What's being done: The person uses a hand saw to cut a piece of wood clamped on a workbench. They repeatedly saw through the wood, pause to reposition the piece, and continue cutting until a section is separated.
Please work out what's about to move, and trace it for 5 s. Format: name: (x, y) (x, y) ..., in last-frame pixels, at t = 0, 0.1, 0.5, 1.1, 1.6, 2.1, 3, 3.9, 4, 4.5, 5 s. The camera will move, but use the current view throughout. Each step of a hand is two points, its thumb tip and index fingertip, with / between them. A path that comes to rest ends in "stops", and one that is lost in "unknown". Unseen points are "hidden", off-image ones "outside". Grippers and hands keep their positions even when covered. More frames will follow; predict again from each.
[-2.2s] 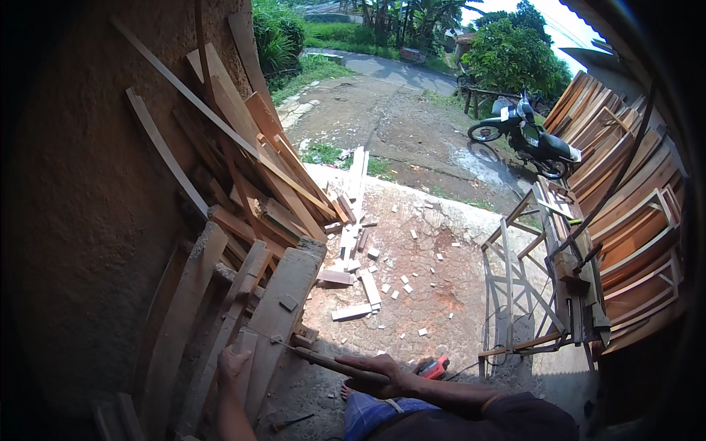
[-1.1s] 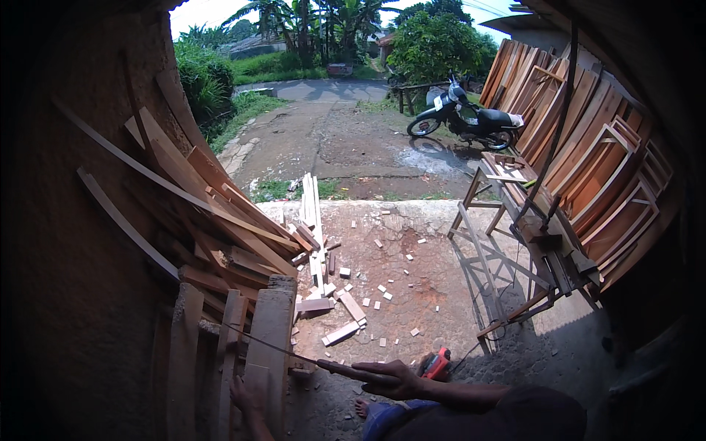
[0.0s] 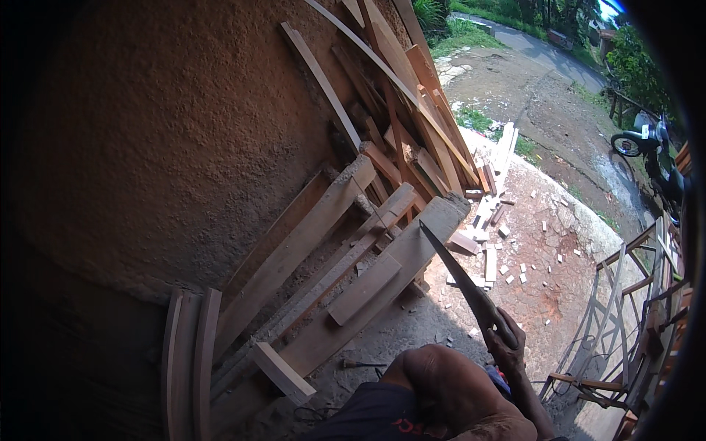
hand saw: (472, 291) (473, 293) (477, 296) (476, 296) (476, 298) (474, 297) (472, 290) (475, 293) (476, 295) (446, 287) (435, 302)
short wooden board: (365, 289) (365, 289) (365, 289) (365, 289) (365, 289) (365, 289) (365, 289) (365, 289) (365, 289) (324, 273) (365, 287)
left hand: outside outside outside outside (368, 373)/(377, 262) (386, 276)/(403, 234) (474, 401)/(488, 388) (417, 312)/(418, 299) (398, 307)/(394, 293) (381, 273)/(373, 265) (375, 263)/(370, 266)
right hand: (488, 332)/(497, 310) (487, 333)/(497, 311) (487, 333)/(496, 311) (487, 334)/(495, 310) (487, 334)/(496, 310) (486, 336)/(494, 313) (482, 328)/(489, 306) (487, 331)/(494, 309) (486, 332)/(494, 309) (481, 341)/(487, 317) (468, 345)/(471, 321)

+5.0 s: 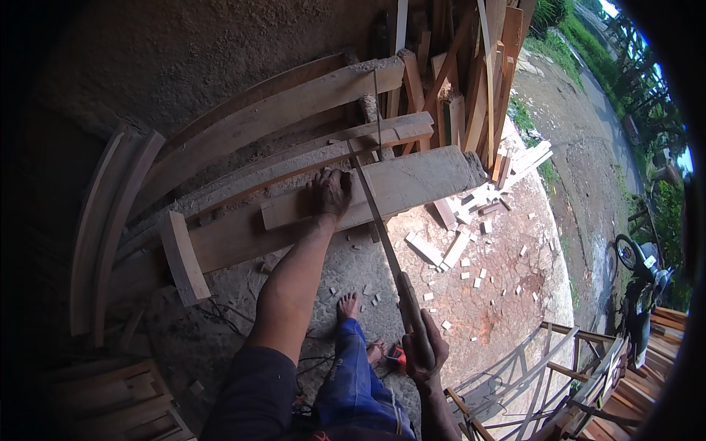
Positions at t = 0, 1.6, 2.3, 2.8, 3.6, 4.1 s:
hand saw: (395, 265) (391, 275) (393, 251) (390, 235) (403, 269) (400, 271)
right hand: (405, 339)/(424, 313) (403, 345)/(421, 320) (410, 320)/(427, 292) (404, 299)/(421, 270) (425, 345)/(437, 325) (421, 344)/(435, 323)

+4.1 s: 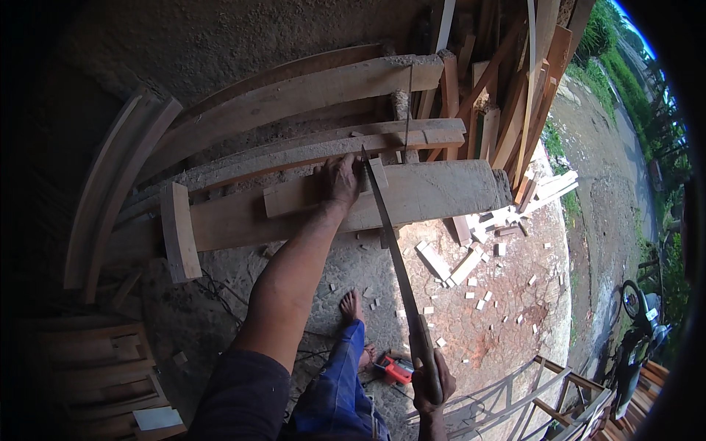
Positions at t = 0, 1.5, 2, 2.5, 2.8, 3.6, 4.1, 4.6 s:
hand saw: (405, 287) (403, 302) (402, 297) (400, 293) (386, 208) (394, 260) (396, 267) (408, 227)
right hand: (412, 369)/(431, 349) (405, 364)/(418, 345) (407, 366)/(417, 353) (405, 363)/(419, 345) (389, 282)/(407, 257) (398, 335)/(419, 315) (401, 344)/(422, 322) (405, 296)/(427, 271)

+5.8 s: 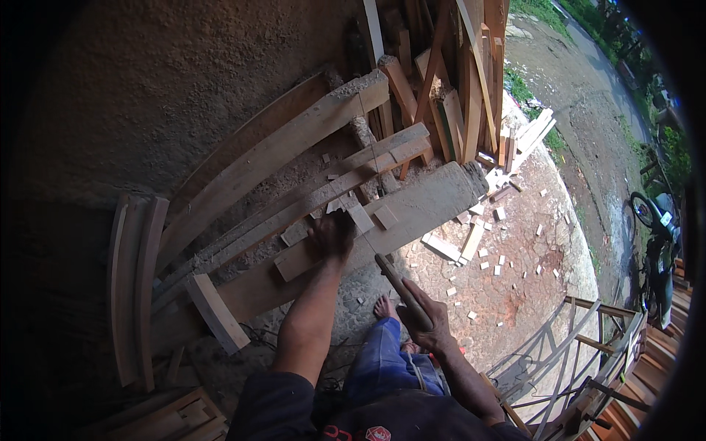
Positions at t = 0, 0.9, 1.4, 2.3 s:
hand saw: (381, 260) (435, 301) (457, 345) (498, 320)
short wooden board: (321, 244) (321, 236) (316, 268) (318, 245)
left hand: (346, 221)/(339, 222) (335, 251)/(310, 224) (306, 273)/(309, 247) (339, 252)/(320, 225)
right hand: (402, 313)/(407, 282) (456, 371)/(470, 345) (463, 388)/(478, 364) (488, 382)/(509, 363)

